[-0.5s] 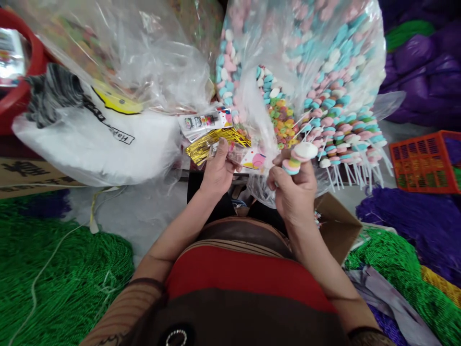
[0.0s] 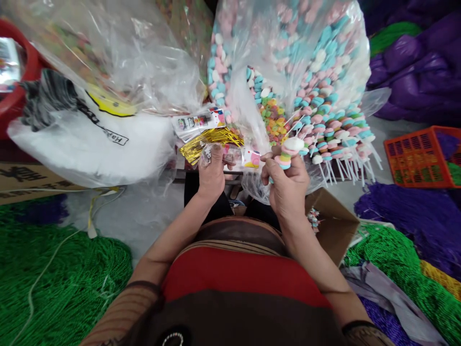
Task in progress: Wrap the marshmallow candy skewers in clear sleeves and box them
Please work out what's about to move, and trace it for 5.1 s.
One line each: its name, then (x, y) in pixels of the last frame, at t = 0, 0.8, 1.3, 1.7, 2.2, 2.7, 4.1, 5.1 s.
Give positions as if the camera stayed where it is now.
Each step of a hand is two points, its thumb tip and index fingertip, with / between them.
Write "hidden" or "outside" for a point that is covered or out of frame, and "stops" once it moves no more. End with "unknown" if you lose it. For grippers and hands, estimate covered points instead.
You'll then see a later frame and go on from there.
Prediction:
marshmallow candy skewer: (288, 154) (256, 168) (270, 169) (267, 175) (271, 174) (264, 174) (267, 168) (307, 178)
clear printed sleeve: (234, 157) (232, 160) (231, 152) (238, 156) (242, 157) (239, 160) (259, 144) (330, 164)
right hand: (264, 159)/(270, 152) (243, 174)/(243, 158) (266, 181)/(258, 164) (262, 184)/(255, 166) (266, 182)/(262, 163) (261, 182)/(262, 162) (286, 190)/(272, 196) (304, 203)/(287, 206)

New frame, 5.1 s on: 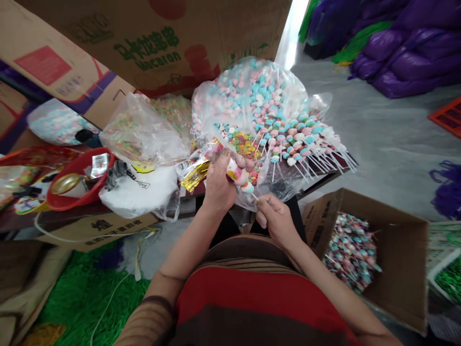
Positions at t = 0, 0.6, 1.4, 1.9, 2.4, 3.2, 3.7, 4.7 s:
marshmallow candy skewer: (240, 177) (233, 175) (233, 173) (230, 178) (233, 164) (239, 163) (229, 160) (240, 164)
clear printed sleeve: (229, 164) (222, 164) (227, 161) (218, 165) (230, 156) (238, 156) (228, 153) (240, 158)
left hand: (229, 143)/(235, 161) (229, 148)/(233, 166) (245, 171)/(247, 174) (226, 151)/(227, 165) (207, 158)/(229, 150) (246, 176)/(251, 173) (237, 171)/(240, 175) (243, 176)/(247, 172)
right hand: (258, 197)/(255, 205) (250, 198)/(249, 199) (248, 195)/(246, 205) (246, 198)/(239, 192) (241, 195)/(240, 201) (242, 188)/(243, 202) (254, 180)/(251, 175) (245, 175)/(245, 175)

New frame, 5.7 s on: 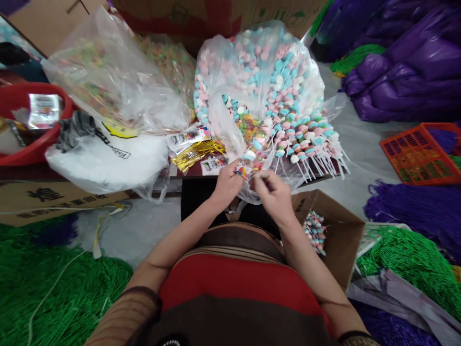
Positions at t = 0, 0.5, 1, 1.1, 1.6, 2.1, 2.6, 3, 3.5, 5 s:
marshmallow candy skewer: (253, 151) (269, 162) (271, 167) (249, 167) (235, 163) (251, 148) (252, 147) (244, 149) (251, 152) (253, 155)
clear printed sleeve: (256, 145) (275, 159) (274, 161) (248, 161) (232, 159) (250, 141) (251, 140) (243, 144) (252, 146) (256, 151)
left hand: (246, 175)/(249, 173) (244, 174)/(249, 165) (240, 171)/(241, 167) (245, 162)/(246, 151) (237, 139)/(240, 138) (256, 169)/(250, 179) (251, 169)/(246, 176) (259, 160)/(258, 158) (264, 166)/(257, 177) (242, 172)/(239, 180)
right hand: (257, 177)/(253, 178) (263, 163)/(262, 157) (269, 157)/(262, 156) (250, 167)/(243, 173) (247, 186)/(249, 203) (255, 184)/(248, 188) (251, 186)/(244, 192) (244, 191)/(238, 197) (243, 190)/(242, 205) (241, 155)/(245, 148)

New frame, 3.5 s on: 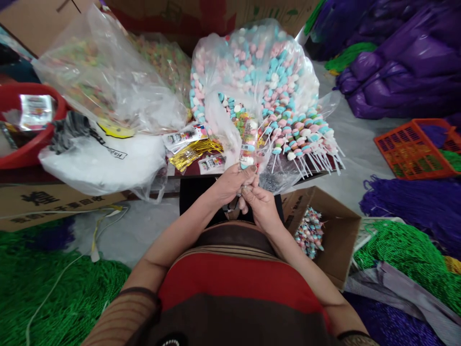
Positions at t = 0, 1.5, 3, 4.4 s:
marshmallow candy skewer: (249, 150) (250, 153) (210, 139) (223, 144)
clear printed sleeve: (249, 143) (253, 149) (210, 134) (226, 141)
left hand: (261, 163)/(255, 174) (240, 170)/(237, 179) (209, 154)/(206, 162) (217, 150)/(214, 166)
right hand: (242, 188)/(241, 203) (239, 153)/(243, 146) (211, 154)/(213, 157) (214, 153)/(219, 158)

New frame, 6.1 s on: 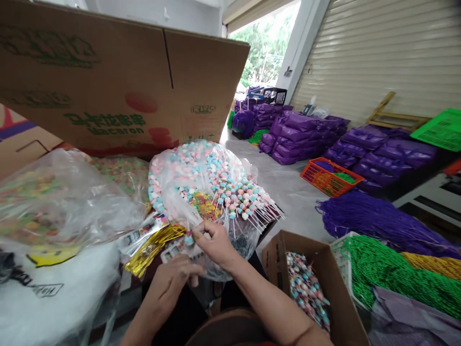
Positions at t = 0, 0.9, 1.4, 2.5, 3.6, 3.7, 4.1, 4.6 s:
marshmallow candy skewer: (191, 237) (186, 245) (189, 246) (197, 233) (211, 239) (210, 239) (216, 243) (197, 242)
clear printed sleeve: (193, 234) (186, 242) (188, 239) (196, 228) (216, 235) (215, 235) (220, 242) (195, 240)
right hand: (193, 235)/(192, 240) (188, 244)/(186, 252) (197, 252)/(195, 259) (204, 250)/(200, 256) (195, 258)/(207, 257) (195, 257)/(207, 261) (190, 257)/(197, 256) (197, 245)/(199, 250)

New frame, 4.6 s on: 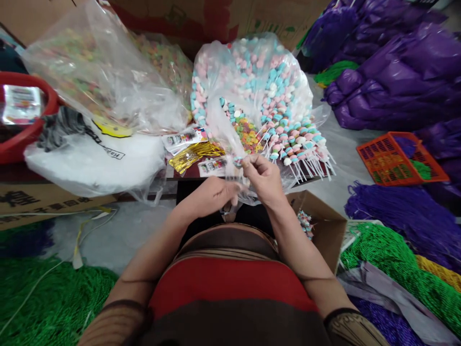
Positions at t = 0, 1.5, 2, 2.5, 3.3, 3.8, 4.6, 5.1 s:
marshmallow candy skewer: (240, 161) (312, 228) hidden hidden hidden hidden hidden hidden
clear printed sleeve: (238, 159) (311, 231) hidden hidden hidden hidden hidden hidden
clear printed sleeve: hidden (187, 139) (207, 151) (234, 162) (237, 167) (240, 171) (228, 165) (222, 159)
left hand: (240, 180)/(241, 202) (219, 161)/(215, 160) (202, 150)/(201, 155) (228, 166)/(229, 161) (237, 168)/(232, 174) (240, 172)/(234, 177) (221, 155)/(218, 171) (214, 148)/(211, 164)
right hand: (240, 163)/(240, 169) (321, 211)/(325, 213) (288, 177)/(286, 174) (240, 160)/(240, 162) (251, 161)/(251, 179) (255, 159)/(251, 173) (261, 142)/(255, 146) (263, 132)/(265, 135)

